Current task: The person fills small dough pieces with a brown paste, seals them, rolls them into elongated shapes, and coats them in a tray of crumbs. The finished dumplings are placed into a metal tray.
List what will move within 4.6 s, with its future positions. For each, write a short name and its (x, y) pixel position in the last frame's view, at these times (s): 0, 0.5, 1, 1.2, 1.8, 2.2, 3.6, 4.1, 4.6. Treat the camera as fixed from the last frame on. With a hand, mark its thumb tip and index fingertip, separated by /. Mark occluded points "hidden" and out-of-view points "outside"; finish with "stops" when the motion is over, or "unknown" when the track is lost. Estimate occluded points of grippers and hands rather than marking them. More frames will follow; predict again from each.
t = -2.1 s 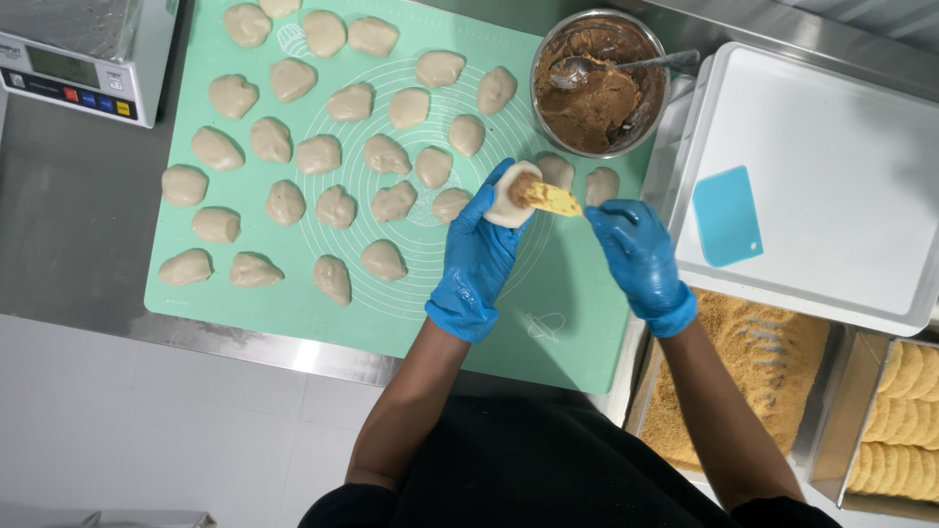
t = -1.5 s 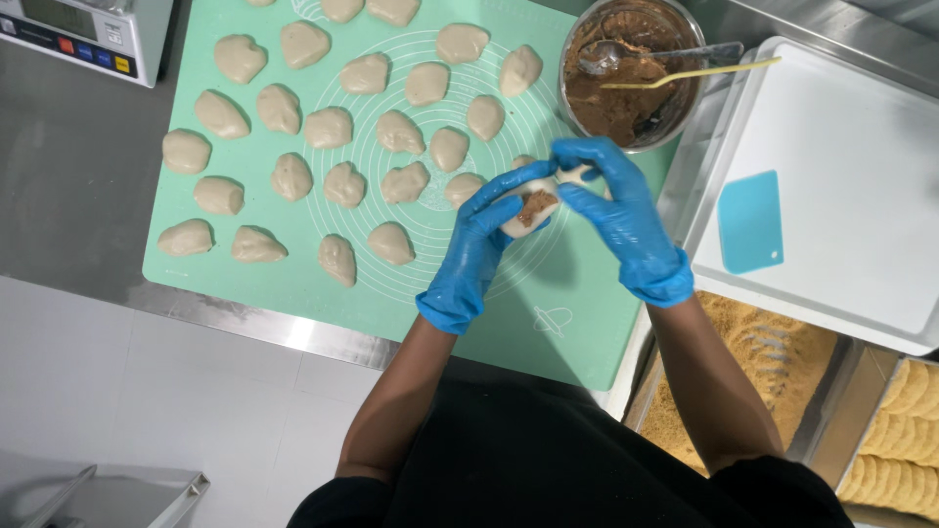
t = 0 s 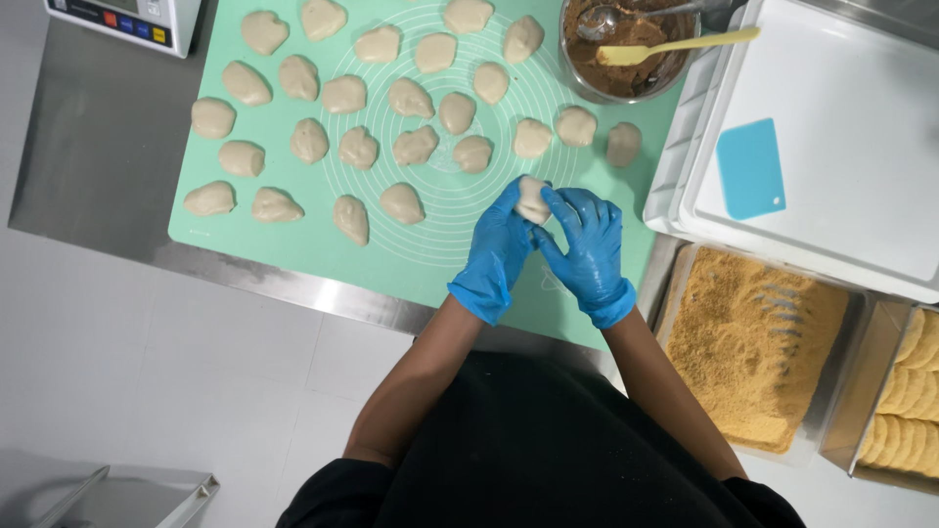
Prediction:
filled dough piece: (533, 199) (548, 270) (544, 250) (544, 247) (547, 230) (557, 225) (573, 259) (584, 267) (571, 239)
left hand: (510, 186)/(531, 179) (545, 276)/(549, 257) (534, 243)/(532, 232) (537, 263)/(537, 238) (531, 246)/(539, 220) (549, 236)/(559, 205) (579, 237)/(592, 238) (588, 270)/(593, 251) (544, 215)/(562, 195)
right hand: (538, 232)/(547, 196) (550, 274)/(553, 256) (558, 253)/(562, 243) (553, 265)/(560, 239) (557, 250)/(559, 221) (560, 232)/(566, 206) (598, 252)/(600, 241) (595, 258)/(611, 229) (558, 255)/(578, 234)

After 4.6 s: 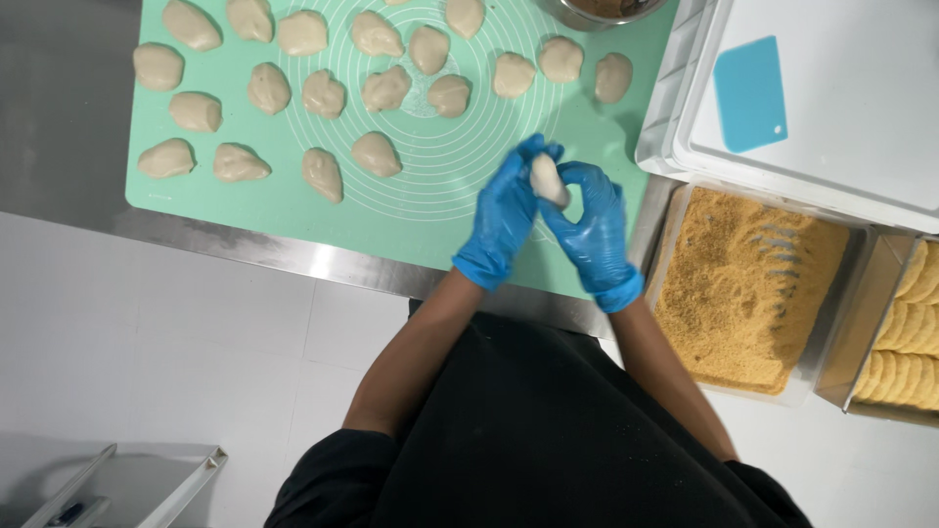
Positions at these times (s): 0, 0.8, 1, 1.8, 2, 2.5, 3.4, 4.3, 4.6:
filled dough piece: (549, 180) (555, 192) (554, 189) (545, 184) (544, 183) (540, 181) (738, 317) (756, 290) (756, 286)
left hand: (518, 157)/(537, 135) (565, 205)/(572, 179) (569, 203)/(567, 174) (542, 215)/(550, 172) (544, 239)/(564, 193) (541, 221)/(561, 157) (722, 307)/(726, 291) (740, 296)/(750, 274) (738, 283)/(756, 262)
right hand: (535, 198)/(555, 174) (583, 193)/(580, 185) (593, 178)/(597, 167) (610, 200)/(623, 174) (611, 209)/(627, 183) (577, 203)/(601, 155) (760, 328)/(774, 320) (763, 305)/(771, 286) (778, 322)/(783, 311)

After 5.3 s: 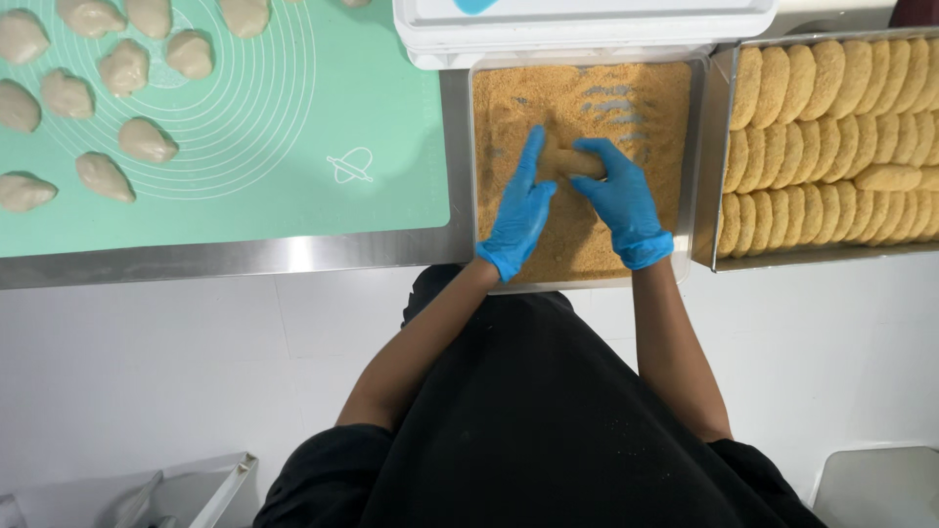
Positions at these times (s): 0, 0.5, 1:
filled dough piece: (572, 163) (579, 168) (814, 136)
left hand: (549, 195)/(534, 137) (539, 173)/(549, 152) (810, 115)/(824, 97)
right hand: (580, 186)/(585, 154) (571, 181)/(571, 154) (816, 165)/(832, 136)

